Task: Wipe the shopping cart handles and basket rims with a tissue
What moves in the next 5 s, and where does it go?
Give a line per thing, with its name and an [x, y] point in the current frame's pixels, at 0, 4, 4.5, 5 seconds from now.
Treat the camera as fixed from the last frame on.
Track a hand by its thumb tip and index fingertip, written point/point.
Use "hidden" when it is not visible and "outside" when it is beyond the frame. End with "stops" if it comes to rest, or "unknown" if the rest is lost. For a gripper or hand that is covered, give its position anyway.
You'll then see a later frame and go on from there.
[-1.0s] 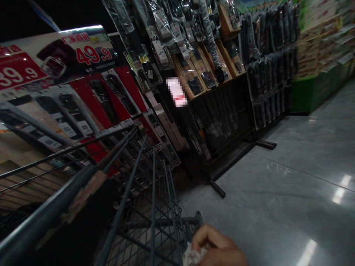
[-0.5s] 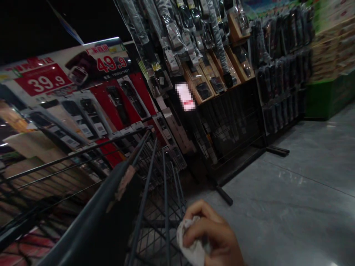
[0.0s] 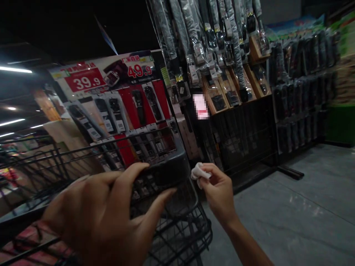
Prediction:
white tissue: [200, 174] [159, 130] [167, 131] [169, 131]
dark wire shopping cart: [89, 199] [49, 254] stops
right hand: [197, 175]/[196, 172] [156, 130]/[160, 132] [165, 135]/[165, 131] [172, 132]/[167, 131]

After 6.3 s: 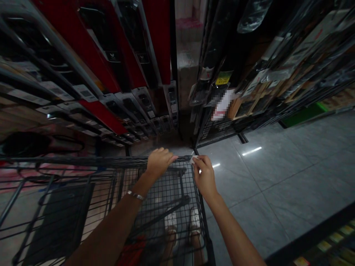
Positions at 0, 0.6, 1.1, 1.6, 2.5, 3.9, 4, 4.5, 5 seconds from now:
white tissue: [194, 160] [197, 168] [187, 153] [197, 168] [195, 160] [200, 172] [199, 172] [207, 192] [207, 214]
left hand: [177, 158]/[169, 160] [177, 155]/[169, 157] [178, 154]/[170, 157] [177, 154]/[170, 156] [177, 155]/[170, 155] [179, 151]/[172, 152] [179, 150]/[172, 152] [178, 150]/[172, 151] [175, 145]/[168, 148]
right hand: [196, 164]/[190, 159] [199, 167]/[194, 165] [188, 152]/[182, 152] [202, 177]/[195, 175] [198, 168]/[192, 168] [203, 167]/[204, 169] [201, 169]/[203, 169] [205, 188]/[209, 198] [210, 213]/[211, 222]

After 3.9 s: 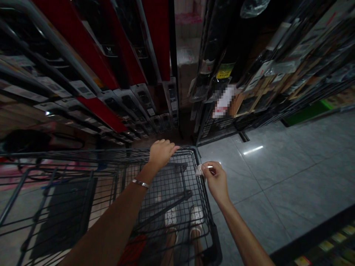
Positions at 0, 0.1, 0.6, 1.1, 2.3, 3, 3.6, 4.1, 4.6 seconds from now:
white tissue: [200, 170] [198, 170] [207, 190] [206, 213] [188, 182] [198, 208] [190, 185] [189, 212] [172, 225]
dark wire shopping cart: [108, 205] [109, 206] [109, 204] [108, 203] [103, 199] [100, 201] [99, 203] [84, 217] [58, 226]
left hand: [178, 148]/[171, 150] [178, 148]/[171, 150] [178, 147]/[171, 149] [174, 143]/[167, 145] [180, 206]/[183, 201] [179, 209]/[183, 202] [180, 204]/[183, 198] [141, 227]/[143, 219] [152, 223]/[146, 224]
right hand: [202, 165]/[203, 167] [201, 167]/[202, 167] [205, 187]/[209, 197] [210, 212]/[211, 220] [190, 184]/[185, 181] [200, 213]/[193, 212] [194, 192]/[186, 188] [194, 234]/[180, 227] [188, 232]/[174, 233]

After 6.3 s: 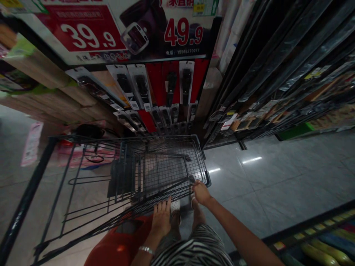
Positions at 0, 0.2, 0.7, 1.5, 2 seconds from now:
white tissue: [192, 190] [195, 187] [203, 181] [214, 170] [209, 188]
dark wire shopping cart: [130, 181] [129, 181] [132, 179] [138, 178] [138, 175]
left hand: [173, 215]/[170, 200] [174, 213]/[170, 200] [171, 212]/[168, 199] [169, 209]/[169, 197] [202, 200]/[203, 185]
right hand: [190, 192]/[190, 186] [200, 188]/[200, 183] [185, 196]/[186, 191] [214, 173]/[213, 168] [210, 182]/[208, 182]

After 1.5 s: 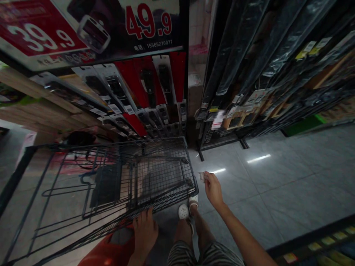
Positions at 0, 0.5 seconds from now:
white tissue: [202, 177] [196, 198]
left hand: [151, 222]/[152, 208] [189, 211]/[192, 193]
right hand: [202, 179]/[202, 174] [197, 190]/[195, 190]

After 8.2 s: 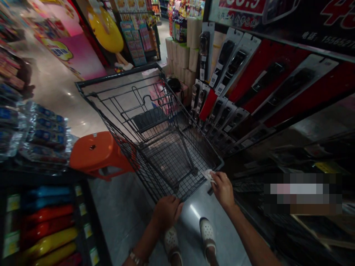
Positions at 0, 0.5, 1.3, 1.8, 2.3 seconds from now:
white tissue: [209, 175] [218, 163] [180, 198] [206, 180] [203, 181]
dark wire shopping cart: [157, 137] [163, 141] stops
left hand: [181, 204]/[178, 205] [171, 207]/[169, 197] [170, 208]/[171, 200] [174, 212]/[173, 207] [171, 210]/[171, 205]
right hand: [213, 181]/[207, 174] [224, 168]/[216, 159] [188, 207]/[175, 199] [217, 181]/[206, 177] [211, 181]/[202, 176]

